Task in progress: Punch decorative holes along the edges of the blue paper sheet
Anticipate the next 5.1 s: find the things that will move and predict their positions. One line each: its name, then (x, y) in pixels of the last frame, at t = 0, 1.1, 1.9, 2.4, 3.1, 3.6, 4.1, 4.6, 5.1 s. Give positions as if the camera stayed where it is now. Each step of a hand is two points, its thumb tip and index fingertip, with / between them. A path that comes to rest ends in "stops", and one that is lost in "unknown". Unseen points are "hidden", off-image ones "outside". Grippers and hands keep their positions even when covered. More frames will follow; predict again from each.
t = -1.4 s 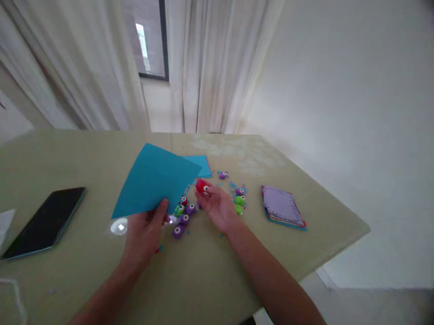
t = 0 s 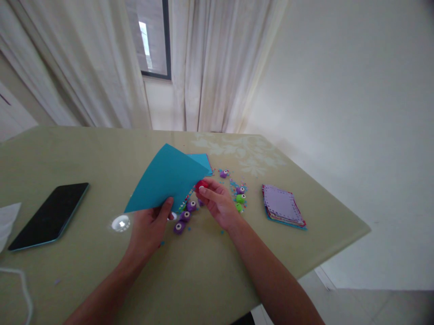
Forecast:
blue paper sheet with punched edge: (167, 179) (177, 181) (175, 180) (161, 177) (159, 175) (162, 176) (164, 178) (167, 180) (174, 182)
red craft punch: (201, 188) (202, 188) (202, 186) (218, 185) (194, 191) stops
purple craft punch: (224, 173) (224, 173) (224, 173) (224, 173) (223, 175) (201, 186) (205, 183) stops
left hand: (173, 198)/(170, 218) (179, 202)/(175, 214) (180, 201)/(175, 214) (173, 198)/(170, 211) (171, 195)/(168, 209) (173, 196)/(170, 213) (175, 198)/(171, 215) (176, 199)/(172, 216) (181, 201)/(175, 216)
right hand: (200, 189)/(201, 182) (201, 185)/(203, 188) (200, 186)/(203, 189) (213, 187)/(213, 184) (227, 176)/(220, 175) (202, 181)/(201, 184) (209, 178)/(203, 181) (207, 179)/(204, 183) (205, 180)/(206, 182)

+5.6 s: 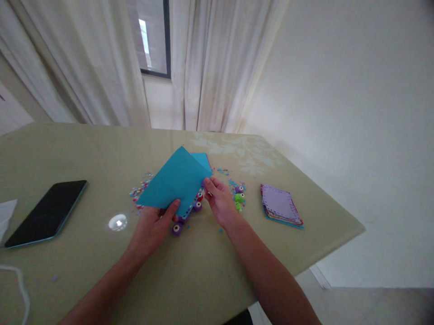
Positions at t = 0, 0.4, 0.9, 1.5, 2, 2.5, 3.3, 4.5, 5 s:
blue paper sheet with punched edge: (177, 181) (173, 180) (167, 178) (166, 178) (167, 179) (174, 181) (180, 183) (173, 176) (165, 173)
purple craft punch: (205, 183) (206, 182) (206, 200) (203, 201) stops
purple craft punch: (239, 190) (239, 190) (239, 190) (236, 176) (210, 182) (208, 181) (208, 183) (210, 199) (210, 199)
green craft punch: (238, 207) (238, 207) (238, 207) (238, 207) hidden hidden hidden (236, 207) (234, 198)
left hand: (180, 200)/(175, 213) (179, 198)/(173, 214) (176, 197)/(170, 211) (175, 197)/(170, 213) (175, 198)/(169, 214) (179, 200)/(172, 217) (180, 201)/(175, 213) (173, 195)/(169, 211) (173, 193)/(168, 210)
right hand: (203, 178)/(205, 186) (209, 176)/(207, 182) (203, 203)/(205, 196) (232, 177)/(231, 172) (212, 175)/(208, 177) (208, 179)/(209, 178) (207, 180)/(208, 179) (235, 214)/(231, 207) (227, 202)/(227, 193)

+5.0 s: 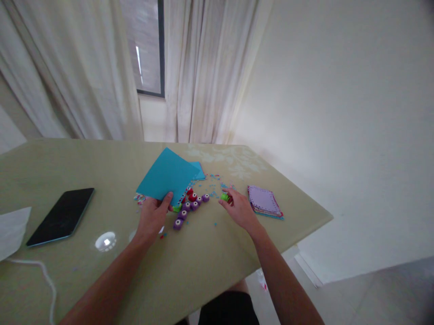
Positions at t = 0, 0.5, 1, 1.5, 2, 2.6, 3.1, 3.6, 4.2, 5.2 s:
green craft punch: (225, 196) (203, 179) (206, 178) (205, 179) stops
right hand: (220, 200)/(219, 193) (202, 178)/(203, 175) (202, 182)/(203, 176) (203, 181)/(204, 177) (201, 183)/(203, 178) stops

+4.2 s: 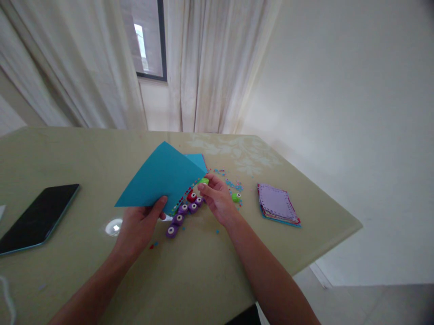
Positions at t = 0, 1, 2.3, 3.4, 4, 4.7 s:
blue paper sheet with punched edge: (161, 179) (161, 178) (170, 181) (166, 179) (178, 184) (216, 159)
green craft punch: (203, 182) (203, 182) (205, 180) (221, 172) (224, 209) (223, 213)
left hand: (166, 197)/(161, 216) (165, 197)/(161, 216) (169, 200)/(163, 215) (169, 197)/(163, 215) (165, 194)/(164, 195) (171, 195)/(173, 189)
right hand: (197, 186)/(202, 177) (197, 185)/(201, 177) (203, 180)/(204, 175) (217, 173)/(221, 164) (221, 207)/(218, 201) (221, 172)/(224, 176)

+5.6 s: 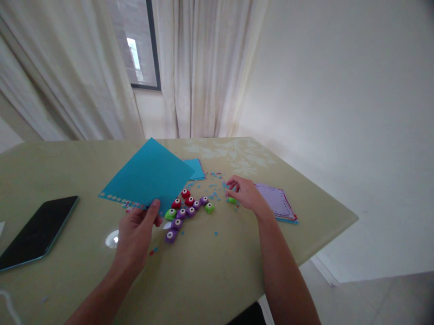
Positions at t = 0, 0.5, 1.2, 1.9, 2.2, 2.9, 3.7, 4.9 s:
blue paper sheet with punched edge: (149, 176) (146, 177) (150, 181) (156, 181) (156, 184) (162, 184) (160, 183) (153, 182)
green craft punch: (232, 200) (213, 189) (190, 201) (189, 203) (188, 203) (188, 205) (184, 208) (185, 205)
left hand: (160, 200)/(157, 218) (165, 201)/(162, 215) (176, 204)/(174, 209) (177, 206)/(177, 208) (176, 207)/(177, 207) (176, 208)/(177, 211) (180, 207)/(180, 208) (176, 204)/(177, 205)
right hand: (223, 196)/(224, 189) (210, 187)/(208, 183) (187, 206)/(188, 201) (185, 209)/(188, 202) (186, 206)/(188, 201) (186, 207)/(186, 203) (180, 214)/(180, 207) (179, 214)/(183, 201)

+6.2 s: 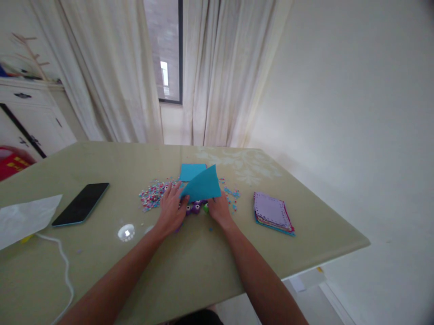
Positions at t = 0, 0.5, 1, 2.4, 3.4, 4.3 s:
blue paper sheet with punched edge: (202, 185) (196, 183) (208, 194) (129, 164) (135, 176) (145, 177)
left hand: (186, 196)/(187, 188) (183, 200)/(184, 192) (194, 208)/(197, 196) (149, 175)/(153, 177) (156, 186)/(157, 185) (165, 191)/(163, 196)
right hand: (209, 195)/(204, 192) (204, 197)/(201, 196) (198, 198)/(194, 193) (175, 205)/(177, 196) (203, 201)/(200, 192) (228, 180)/(226, 179)

